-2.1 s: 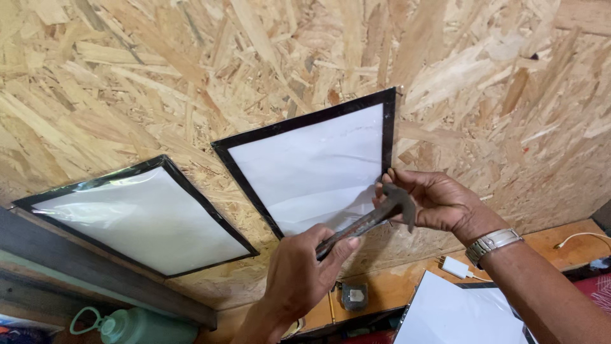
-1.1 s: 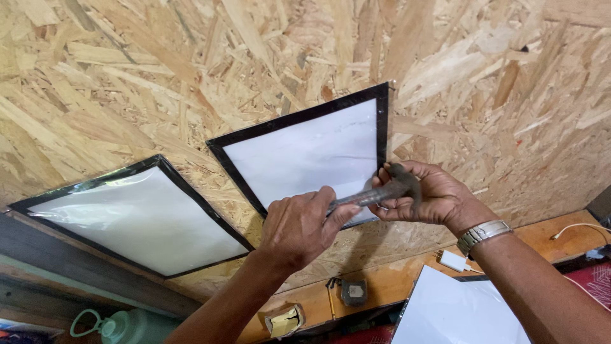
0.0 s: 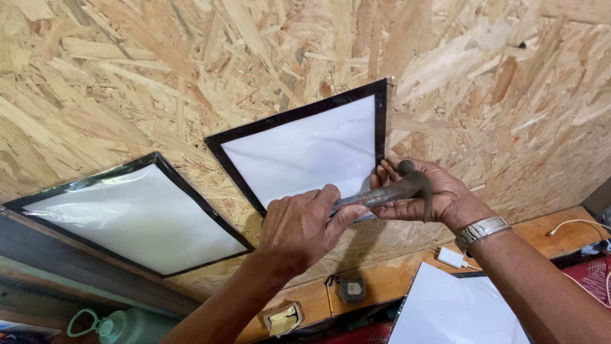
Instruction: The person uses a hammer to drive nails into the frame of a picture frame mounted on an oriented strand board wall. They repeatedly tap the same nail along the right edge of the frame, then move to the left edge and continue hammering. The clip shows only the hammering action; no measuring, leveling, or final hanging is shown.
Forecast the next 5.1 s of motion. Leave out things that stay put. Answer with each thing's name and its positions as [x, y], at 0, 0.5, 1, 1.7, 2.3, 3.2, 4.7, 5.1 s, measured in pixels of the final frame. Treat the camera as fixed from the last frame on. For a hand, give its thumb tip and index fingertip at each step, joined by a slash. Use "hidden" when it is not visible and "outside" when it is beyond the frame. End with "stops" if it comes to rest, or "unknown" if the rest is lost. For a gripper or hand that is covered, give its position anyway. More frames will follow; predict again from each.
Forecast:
claw hammer: [376, 197] [382, 202] [375, 197] [383, 204] [382, 209] [363, 204] [367, 196] [371, 200]
left hand: [362, 213]/[329, 217] [365, 218]/[333, 220] [357, 213]/[329, 223] [368, 223]/[338, 221] [366, 224]/[337, 219] [352, 219]/[318, 227] [353, 208]/[321, 212] [358, 213]/[323, 216]
right hand: [395, 156]/[389, 162] [393, 154]/[390, 162] [392, 159]/[387, 165] [393, 158]/[390, 164] [392, 158]/[391, 166] [389, 159]/[382, 172] [392, 158]/[389, 169] [406, 178]/[404, 193]

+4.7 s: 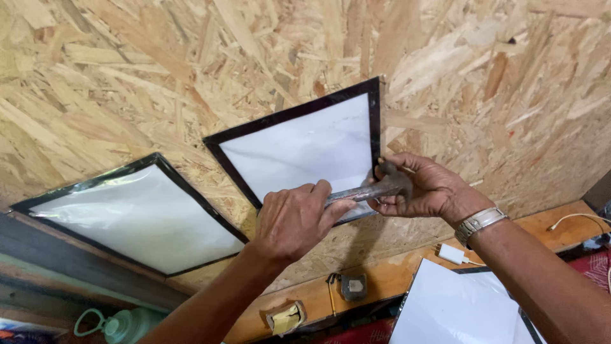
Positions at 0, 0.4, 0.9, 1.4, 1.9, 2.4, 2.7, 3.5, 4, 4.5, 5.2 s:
claw hammer: [363, 193] [366, 197] [382, 205] [391, 212] [392, 221] [384, 214] [379, 209] [361, 195] [367, 198] [374, 206] [386, 213]
left hand: [349, 204]/[318, 209] [353, 209]/[320, 213] [365, 220]/[334, 218] [372, 228]/[341, 217] [372, 233]/[341, 220] [367, 227]/[337, 213] [363, 225]/[332, 219] [350, 207]/[318, 211] [353, 208]/[322, 211] [358, 219]/[325, 219] [370, 229]/[336, 225]
right hand: [387, 157]/[385, 167] [402, 176]/[401, 191] [411, 167]/[411, 174] [412, 168]/[412, 173] [412, 166]/[411, 173] [411, 165]/[410, 173] [411, 166]/[410, 170] [409, 166]/[409, 173] [409, 167]/[408, 173] stops

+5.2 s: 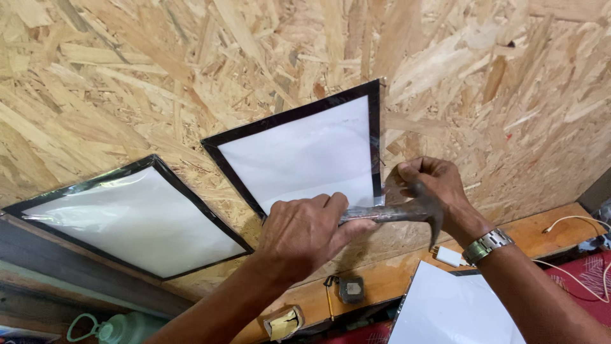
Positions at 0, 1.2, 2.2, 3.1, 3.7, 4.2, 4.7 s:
claw hammer: [385, 213] [362, 193] [363, 191] [359, 205] [366, 195] stops
left hand: [369, 230]/[334, 225] [348, 206]/[316, 203] [348, 206]/[316, 204] [349, 223]/[315, 221] [355, 207]/[320, 212] stops
right hand: [404, 167]/[403, 174] [402, 170]/[400, 177] [400, 170]/[397, 175] [384, 157]/[387, 160] [394, 158]/[387, 166] [408, 164]/[395, 175] [407, 174]/[397, 180]

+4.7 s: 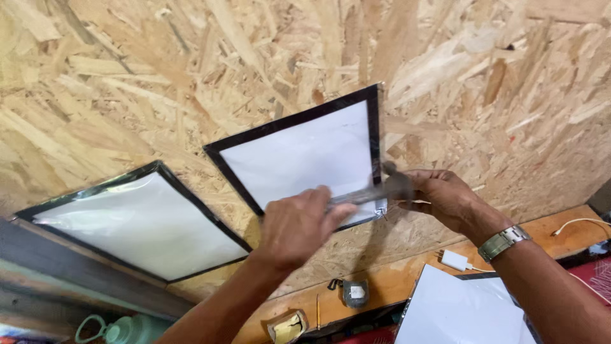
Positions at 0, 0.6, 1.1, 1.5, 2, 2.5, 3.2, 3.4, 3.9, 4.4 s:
claw hammer: [365, 195] [358, 197] [359, 199] [365, 207] [365, 207] [361, 196] [376, 221] [388, 238] [388, 224] [384, 229]
left hand: [354, 212]/[322, 216] [353, 209]/[319, 204] [345, 211]/[317, 207] [352, 223]/[319, 214] [342, 222]/[315, 222] [348, 209]/[316, 212] [357, 236]/[330, 222] [367, 247]/[338, 231] [372, 237]/[336, 226] [364, 245]/[336, 230]

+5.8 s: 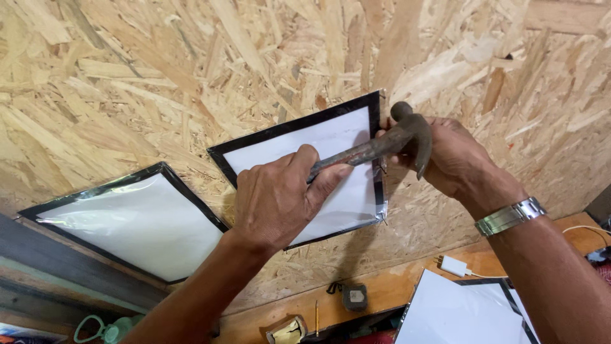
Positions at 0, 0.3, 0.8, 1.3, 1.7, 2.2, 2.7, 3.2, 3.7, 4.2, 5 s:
claw hammer: [361, 154] [357, 144] [353, 148] [336, 229] [313, 285] [277, 319] [261, 333] [265, 327] [270, 314] [281, 310] [289, 291]
small cardboard nail box: [286, 332] [286, 332] [286, 332] [286, 332] [286, 332] [286, 332] [286, 332] [283, 324] [291, 319] [297, 319] [299, 300]
left hand: [347, 171]/[311, 181] [340, 166]/[307, 178] [333, 170]/[304, 181] [326, 243]/[302, 243] [307, 297]/[282, 308] [268, 329]/[262, 343] [252, 343]/outside [259, 336]/outside [271, 325]/[261, 328] [278, 327]/[271, 322] [286, 311]/[283, 303]
right hand: [406, 118]/[389, 128] [398, 116]/[390, 130] [411, 129]/[402, 142] [402, 213]/[398, 221] [363, 257]/[359, 266] [312, 297]/[314, 300] [304, 304]/[307, 307] [293, 327]/[298, 326] [292, 328]/[296, 304] [299, 312]/[302, 313] [309, 309]/[312, 307]

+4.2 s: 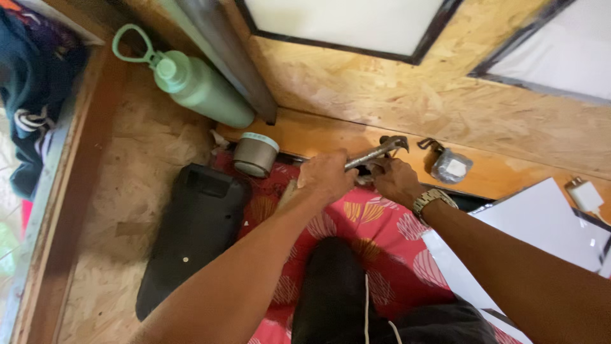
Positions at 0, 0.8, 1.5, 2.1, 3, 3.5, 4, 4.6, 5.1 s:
claw hammer: [367, 157] [390, 142] [389, 146] [392, 149] [390, 142] [392, 140] [387, 141] [383, 142] [391, 142]
small cardboard nail box: [366, 172] [388, 158] hidden hidden [389, 156] [391, 152] [382, 145] stops
left hand: [356, 174]/[345, 162] [376, 162]/[371, 150] [371, 163]/[376, 150] [375, 164]/[374, 155] [372, 159]/[371, 148] [377, 158]/[373, 146] [370, 160]/[365, 150] [368, 161]/[363, 156] [373, 163]/[367, 160]
right hand: [372, 167]/[369, 168] [385, 170]/[387, 169] [375, 158]/[391, 159] [379, 165]/[398, 166] [391, 158]/[396, 163] [391, 152]/[397, 155] [384, 154]/[387, 164] [384, 156]/[383, 157] [384, 162]/[384, 163]

